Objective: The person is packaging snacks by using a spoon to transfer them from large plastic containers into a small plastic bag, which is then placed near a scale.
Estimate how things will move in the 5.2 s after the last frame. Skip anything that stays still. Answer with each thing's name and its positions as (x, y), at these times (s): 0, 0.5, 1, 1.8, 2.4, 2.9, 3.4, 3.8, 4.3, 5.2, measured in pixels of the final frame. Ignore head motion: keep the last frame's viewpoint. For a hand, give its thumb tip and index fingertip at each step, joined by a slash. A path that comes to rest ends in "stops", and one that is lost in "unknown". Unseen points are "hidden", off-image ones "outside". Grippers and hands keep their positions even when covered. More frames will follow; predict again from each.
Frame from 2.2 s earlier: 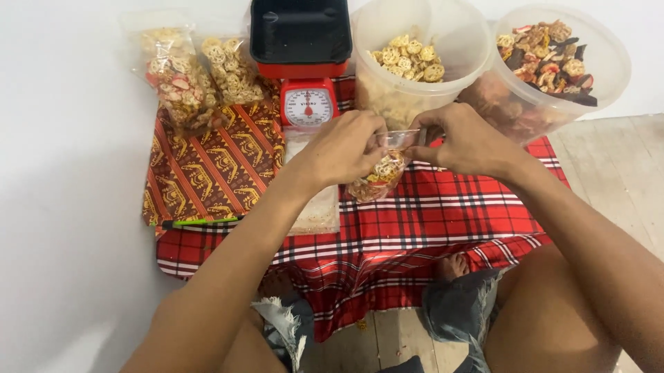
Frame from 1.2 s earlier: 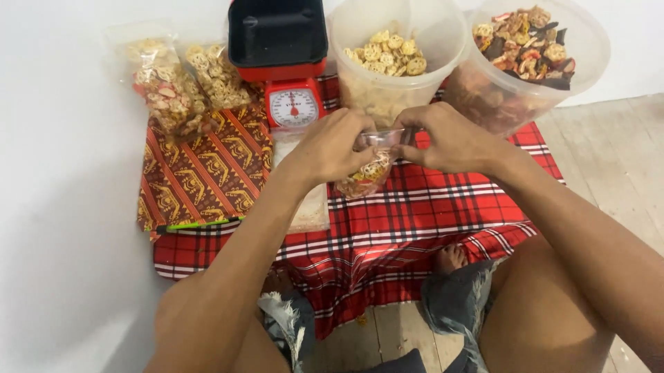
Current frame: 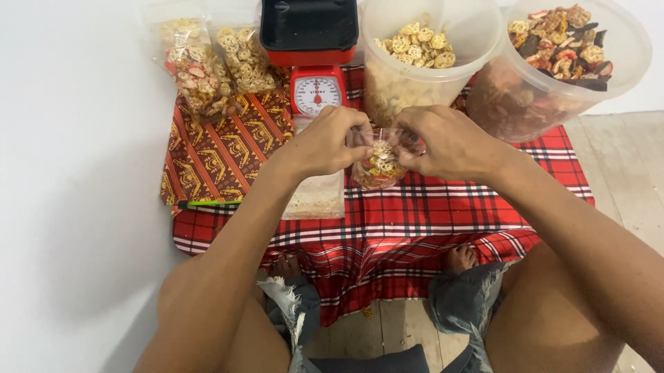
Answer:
right hand: (405, 151)/(408, 141) (398, 157)/(407, 145) (400, 155)/(400, 144) (388, 155)/(395, 139) (400, 148)/(404, 139) (410, 151)/(412, 142) (419, 144)/(421, 135) (417, 143)/(420, 135) (421, 141)/(420, 134) (405, 151)/(406, 142)

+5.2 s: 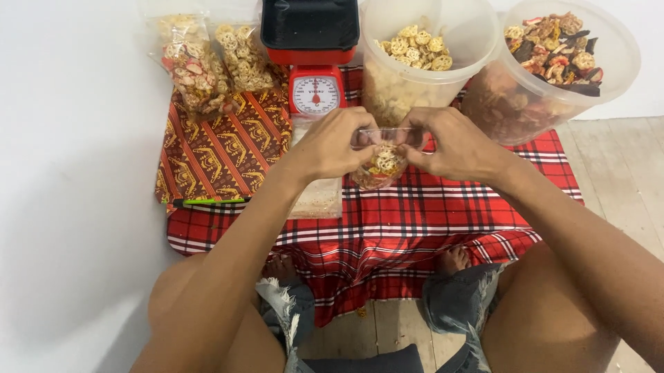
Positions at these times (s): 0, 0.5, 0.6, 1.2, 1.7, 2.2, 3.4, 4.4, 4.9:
left hand: (370, 152)/(368, 148) (371, 151)/(366, 149) (371, 150)/(366, 148) (384, 156)/(375, 153) (377, 160)/(375, 156) (372, 157)/(366, 154) (354, 150)/(351, 148) (364, 154)/(361, 149) (373, 154)/(369, 151)
right hand: (403, 154)/(405, 144) (399, 154)/(401, 143) (397, 153)/(404, 140) (399, 155)/(401, 144) (403, 161)/(403, 158) (398, 158)/(401, 149) (412, 141)/(415, 138) (408, 152)/(406, 144) (401, 158)/(403, 148)

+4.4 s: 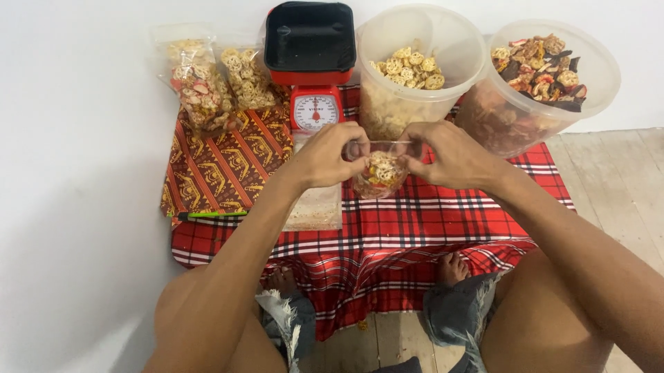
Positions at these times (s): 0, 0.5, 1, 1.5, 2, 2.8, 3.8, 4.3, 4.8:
small clear plastic bag of mixed snacks: (381, 171) (380, 174) (378, 176) (381, 172) (383, 173) (381, 170) (382, 160) (364, 120) (295, 32)
left hand: (363, 165)/(360, 160) (371, 164)/(367, 161) (375, 165)/(365, 162) (370, 162)/(361, 160) (372, 163)/(362, 160) (359, 158)/(357, 156) (361, 169)/(358, 147) (348, 139)/(338, 121) (267, 56)/(252, 27)
right hand: (405, 162)/(403, 154) (398, 168)/(400, 158) (388, 168)/(396, 154) (397, 164)/(403, 150) (404, 164)/(409, 156) (415, 156)/(418, 152) (408, 167)/(414, 153) (376, 149)/(384, 133) (301, 70)/(314, 41)

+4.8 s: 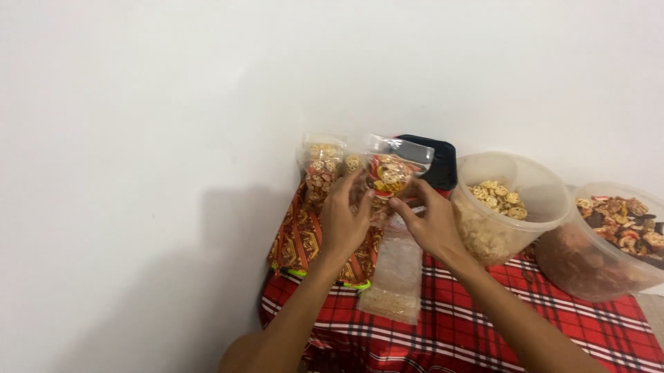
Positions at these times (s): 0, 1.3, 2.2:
small clear plastic bag of mixed snacks: (391, 178) (400, 134) (404, 144)
left hand: (369, 192)/(362, 172) (395, 171)/(384, 131) (393, 180)/(380, 135)
right hand: (390, 204)/(403, 184) (409, 147)/(419, 133) (427, 154)/(433, 130)

